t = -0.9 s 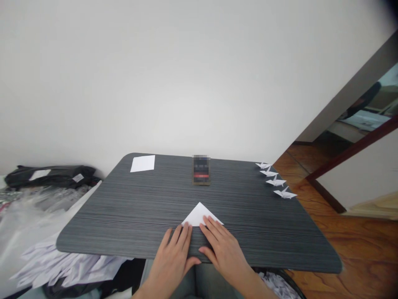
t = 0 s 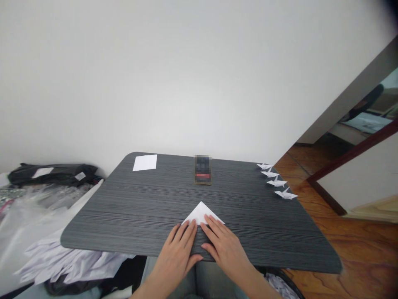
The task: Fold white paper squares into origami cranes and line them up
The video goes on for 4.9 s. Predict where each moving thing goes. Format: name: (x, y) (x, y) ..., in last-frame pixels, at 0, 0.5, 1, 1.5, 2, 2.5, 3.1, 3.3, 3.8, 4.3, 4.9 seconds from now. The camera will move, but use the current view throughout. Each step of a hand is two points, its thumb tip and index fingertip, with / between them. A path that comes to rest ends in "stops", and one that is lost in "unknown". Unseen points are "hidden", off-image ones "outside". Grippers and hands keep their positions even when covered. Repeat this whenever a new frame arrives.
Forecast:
left hand: (201, 257)/(198, 227) (208, 254)/(204, 227) (208, 254)/(205, 227) (208, 255)/(206, 226) (209, 256)/(205, 227) (196, 253)/(196, 227) (183, 253)/(183, 228) (179, 252)/(177, 228) (194, 226)/(194, 213) (195, 222)/(199, 209) (194, 222)/(200, 210)
right hand: (204, 244)/(200, 225) (211, 238)/(205, 225) (220, 236)/(213, 226) (232, 235)/(225, 226) (213, 248)/(207, 225) (213, 246)/(207, 225) unknown

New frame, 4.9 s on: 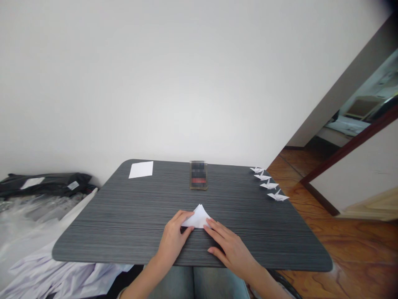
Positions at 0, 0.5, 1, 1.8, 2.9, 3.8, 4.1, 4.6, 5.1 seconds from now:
white origami paper square: (198, 218) (202, 207) (207, 211) (196, 202) (198, 201) (196, 198) (196, 199) (200, 199) (200, 199)
left hand: (190, 226)/(196, 214) (191, 224)/(198, 214) (195, 230)/(202, 214) (193, 198)/(194, 192) (194, 191)/(194, 197) (194, 194)/(196, 193) (193, 196)/(195, 195) (192, 197)/(194, 191) (196, 203)/(198, 195)
right hand: (211, 249)/(203, 228) (220, 231)/(212, 223) (209, 212)/(205, 208) (204, 204)/(201, 202) (205, 199)/(202, 206) (211, 192)/(209, 192) (208, 197)/(205, 195) (208, 201)/(206, 197) (205, 204)/(206, 199)

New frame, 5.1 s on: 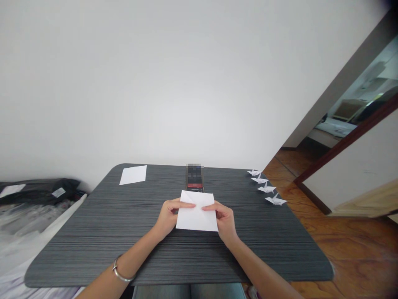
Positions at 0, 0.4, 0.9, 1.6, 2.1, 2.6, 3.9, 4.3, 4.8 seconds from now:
white origami paper square: (197, 210) (197, 212) (196, 200) (197, 202) stops
left hand: (192, 215)/(194, 206) (191, 213)/(193, 208) (191, 208)/(193, 209) (193, 203)/(193, 198) (193, 203)/(193, 199) (196, 207)/(192, 201) (194, 204)/(191, 201) (195, 207)/(191, 201) (198, 210)/(192, 202)
right hand: (202, 216)/(203, 210) (205, 214)/(206, 211) (204, 209)/(202, 208) (204, 204)/(203, 208) (204, 204)/(204, 208) stops

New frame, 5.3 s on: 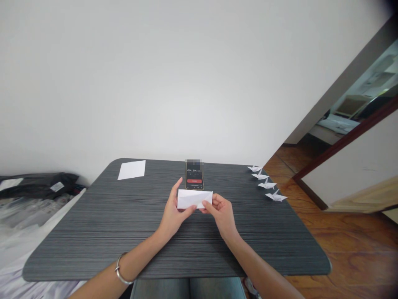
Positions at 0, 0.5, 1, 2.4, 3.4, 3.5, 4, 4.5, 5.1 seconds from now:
left hand: (196, 204)/(182, 179) (193, 202)/(191, 191) (193, 201)/(186, 188) (192, 200)/(184, 183) (196, 206)/(188, 185) (197, 207)/(188, 184) (198, 209)/(190, 185) (200, 212)/(192, 187) (194, 208)/(187, 186)
right hand: (202, 201)/(202, 200) (203, 201)/(203, 200) (203, 201)/(203, 199) (203, 206)/(209, 202) (203, 206)/(201, 205) (203, 207)/(202, 208) (199, 209)/(198, 210) (199, 209)/(199, 216) (201, 206)/(201, 214)

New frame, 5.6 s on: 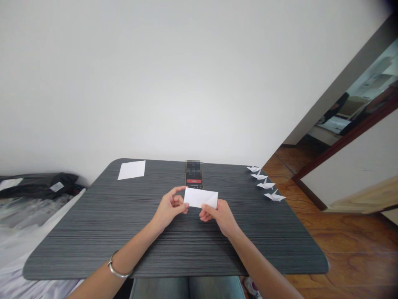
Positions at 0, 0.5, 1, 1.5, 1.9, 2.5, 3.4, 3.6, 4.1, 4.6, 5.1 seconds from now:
white origami paper square: (201, 199) (201, 198) (196, 201) (202, 197) (203, 199) (197, 203) (193, 199) (199, 206) (199, 208) (193, 204) (195, 203)
left hand: (191, 205)/(188, 189) (191, 204)/(192, 198) (197, 212)/(195, 215) (190, 205)/(187, 210) (184, 198)/(184, 208) (195, 212)/(193, 220) (188, 207)/(189, 209) (192, 215)/(192, 207) (197, 212)/(196, 194) (187, 202)/(192, 194) (190, 201)/(190, 201)
right hand: (201, 205)/(200, 213) (201, 204)/(201, 212) (201, 204)/(199, 216) (205, 201)/(203, 214) (206, 202)/(204, 214) (195, 214)/(197, 219) (204, 207)/(201, 200) (203, 208)/(201, 206) stops

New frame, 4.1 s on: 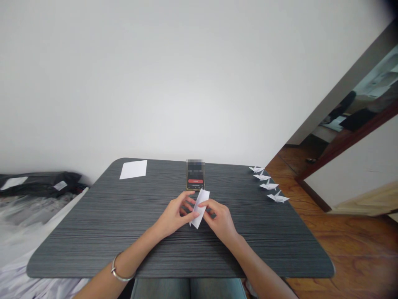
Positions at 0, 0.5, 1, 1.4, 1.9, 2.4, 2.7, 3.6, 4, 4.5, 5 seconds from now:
white origami paper square: (200, 208) (194, 204) (196, 204) (200, 201) (197, 199) (198, 199) (197, 198) (195, 200) stops
left hand: (198, 213)/(197, 194) (188, 202)/(193, 195) (190, 202)/(191, 202) (182, 196)/(186, 185) (191, 208)/(192, 207) (195, 203)/(196, 199) (195, 203)/(194, 197) (197, 207)/(186, 185) (196, 206)/(188, 185) (197, 207)/(189, 186) (195, 208)/(190, 189)
right hand: (204, 211)/(197, 209) (208, 210)/(199, 206) (207, 210)/(199, 208) (210, 207)/(205, 207) (205, 208)/(202, 207) (204, 202)/(201, 203) (203, 201)/(201, 200) (200, 203)/(199, 203) (201, 203)/(200, 203) (201, 203)/(200, 203) (201, 205)/(205, 196)

